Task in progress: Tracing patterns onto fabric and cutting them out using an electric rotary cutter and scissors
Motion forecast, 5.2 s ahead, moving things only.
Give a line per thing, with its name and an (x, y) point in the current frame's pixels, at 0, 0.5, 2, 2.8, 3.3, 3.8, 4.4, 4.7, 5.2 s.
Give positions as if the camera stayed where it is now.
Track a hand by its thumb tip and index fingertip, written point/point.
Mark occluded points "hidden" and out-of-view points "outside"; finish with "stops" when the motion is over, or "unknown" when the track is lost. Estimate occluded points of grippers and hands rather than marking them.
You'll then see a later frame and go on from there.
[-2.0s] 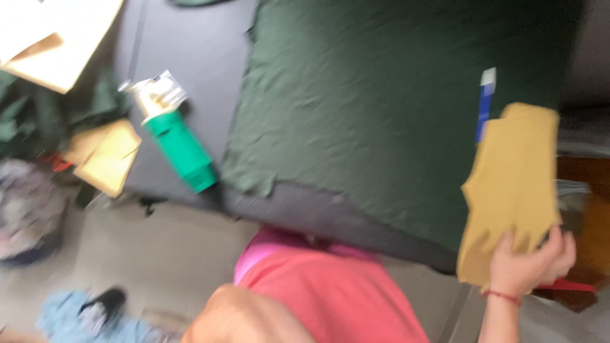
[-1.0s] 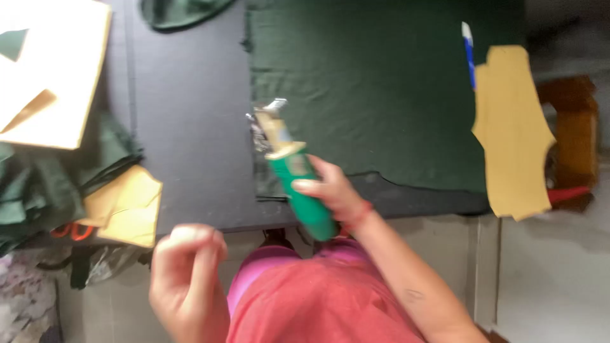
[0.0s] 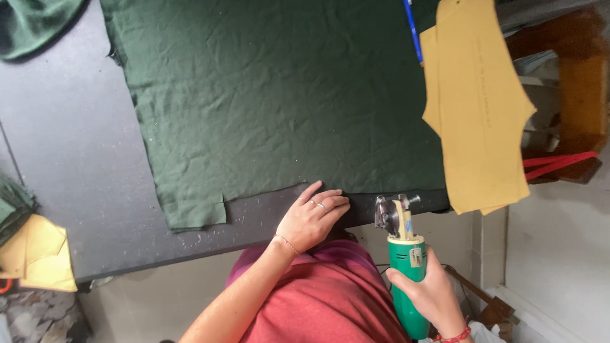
green electric rotary cutter: (407, 259) (407, 256) (395, 242) (395, 158) (432, 105) (427, 86) (372, 77) (346, 75) (337, 53)
left hand: (335, 208)/(349, 205) (333, 213)/(345, 212) (351, 207)/(362, 195) (350, 205)/(358, 194) (348, 201)/(356, 188) (346, 199)/(355, 190) (263, 131)/(261, 115) (261, 132)/(254, 111) (255, 131)/(249, 112)
right hand: (391, 270)/(403, 259) (385, 267)/(400, 257) (372, 247)/(388, 235) (357, 165)/(387, 156) (420, 129)/(426, 100) (431, 110)/(413, 79) (363, 110)/(359, 71) (333, 110)/(337, 73) (323, 84)/(319, 49)

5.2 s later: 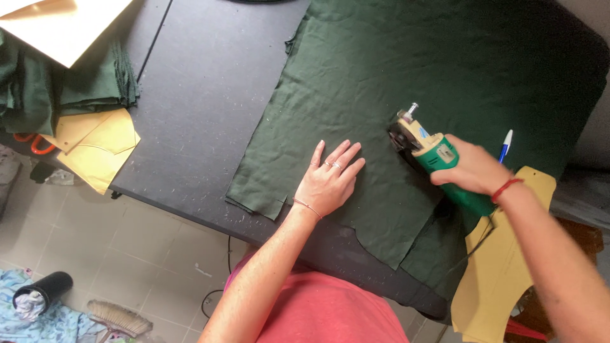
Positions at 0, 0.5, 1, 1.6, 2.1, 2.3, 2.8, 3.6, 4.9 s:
green electric rotary cutter: (438, 158) (427, 127) (385, 120) (315, 100) (361, 185) (425, 273) (437, 298) (397, 263) (300, 191)
green fabric trouser panel: hidden hidden hidden (326, 183) (318, 169) (324, 171) (315, 175) stops
left hand: (354, 175)/(363, 161) (348, 171)/(358, 164) (345, 174)/(353, 162) (338, 174)/(344, 161) (253, 191)/(235, 179) (232, 181)/(221, 179) (355, 292)/(358, 298) (360, 297)/(369, 289) (230, 201)/(226, 190)
right hand: (428, 179)/(434, 150) (441, 150)/(426, 121) (396, 145)/(388, 118) (322, 130)/(323, 98) (349, 217)/(358, 174) (415, 299)/(416, 257) (435, 325)/(434, 296) (389, 291)/(395, 254) (293, 222)/(307, 190)

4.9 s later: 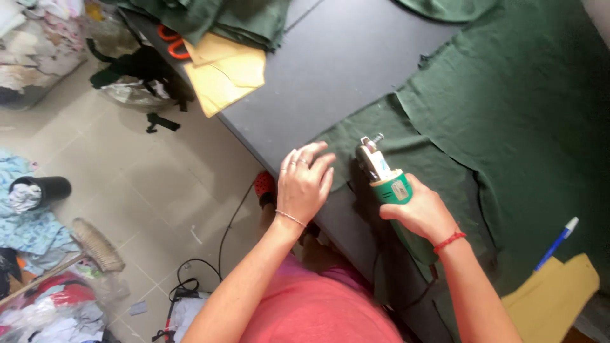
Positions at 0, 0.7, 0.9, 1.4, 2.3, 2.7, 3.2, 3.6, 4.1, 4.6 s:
green electric rotary cutter: (392, 189) (392, 159) (415, 201) (434, 264) (493, 316) (510, 285) (542, 261) (582, 233) (606, 234) (602, 213)
green fabric scrap strip: (338, 176) (232, 168) (133, 140) hidden hidden hidden hidden hidden hidden hidden
left hand: (331, 170)/(333, 159) (219, 166)/(213, 157) (109, 129)/(101, 123) (174, 67)/(186, 72) (326, 93)/(333, 64) (498, 225)/(524, 223) (500, 224)/(511, 223) (503, 224)/(514, 223) (507, 226)/(518, 229) (493, 229)/(508, 232)
right hand: (378, 213)/(394, 191) (362, 182)/(377, 162) (387, 216)/(399, 201) (403, 268)/(415, 259) (484, 311)/(483, 310) (506, 266)/(499, 283) (536, 238)/(527, 258) (571, 211)/(565, 228) (590, 234)/(587, 227) (599, 231)/(593, 209)

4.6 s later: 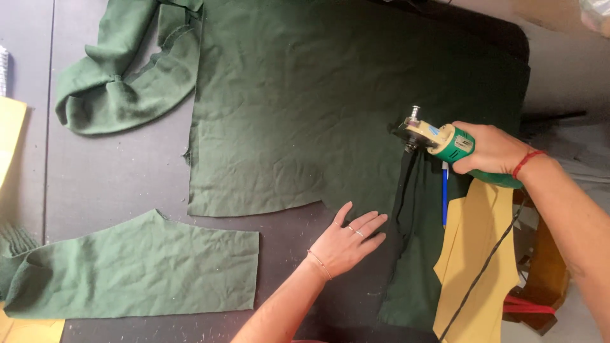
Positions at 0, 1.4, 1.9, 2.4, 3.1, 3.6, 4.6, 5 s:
green electric rotary cutter: (452, 146) (297, 93) (283, 70) (267, 71) (246, 90) (205, 118) (415, 227) (402, 223)
left hand: (367, 241)/(382, 235) (292, 214)/(294, 218) (175, 194)/(182, 184) (172, 196)/(180, 187) (177, 199)/(179, 187) (180, 200)/(168, 184) (342, 262)/(350, 246) (344, 259)/(351, 240)
right hand: (458, 169)/(445, 143) (308, 122)/(306, 96) (304, 91)/(287, 70) (294, 84)/(275, 70) (270, 109)/(241, 78) (223, 152)/(214, 105) (415, 259)/(417, 220) (405, 252)/(401, 217)

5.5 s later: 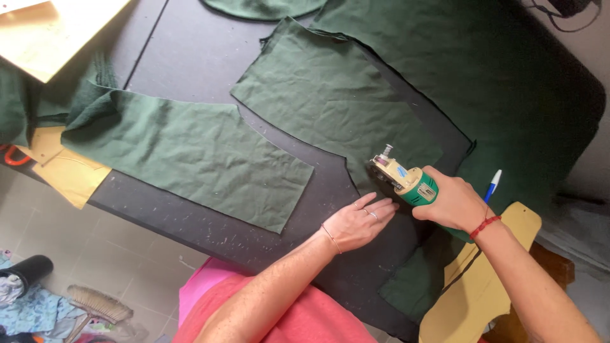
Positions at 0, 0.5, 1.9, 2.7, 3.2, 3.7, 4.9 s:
green electric rotary cutter: (416, 188) (388, 165) (341, 169) (303, 90) (284, 155) (237, 124) (273, 118)
left hand: (382, 224)/(397, 212) (381, 220)/(393, 214) (276, 137)/(282, 131) (277, 129)/(279, 127) (180, 75)/(181, 75) (243, 60)/(238, 58) (228, 63)/(224, 62)
right hand: (410, 213)/(417, 182) (382, 190)/(389, 159) (312, 182)/(335, 165) (277, 116)/(297, 88) (243, 154)/(273, 144) (187, 74)/(254, 115) (239, 91)/(262, 100)

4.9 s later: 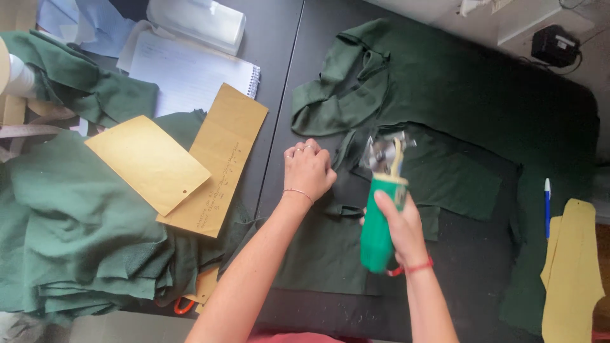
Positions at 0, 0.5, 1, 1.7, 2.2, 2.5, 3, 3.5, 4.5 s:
green electric rotary cutter: (383, 200) (525, 329) (535, 317) (532, 329) (529, 339) outside stops
green fabric trouser panel: (434, 173) (434, 173) (434, 173) (430, 177) (371, 243) (368, 279) (314, 263) (325, 253) (317, 253)
green fabric scrap strip: (348, 208) (457, 270) outside outside hidden hidden hidden hidden hidden
left hand: (327, 168)/(324, 168) (347, 212)/(346, 198) (360, 260)/(360, 258) outside (274, 306)/(316, 288) (321, 254)/(335, 249) (264, 271)/(249, 249) (276, 270)/(263, 267) (242, 279)/(223, 276)
right hand: (375, 194)/(382, 192) (488, 319)/(521, 317) (493, 305)/(530, 299) (362, 177)/(367, 155) (431, 326)/(414, 331) outside (422, 295)/(406, 299) (390, 271)/(402, 253) (400, 261)/(400, 239)

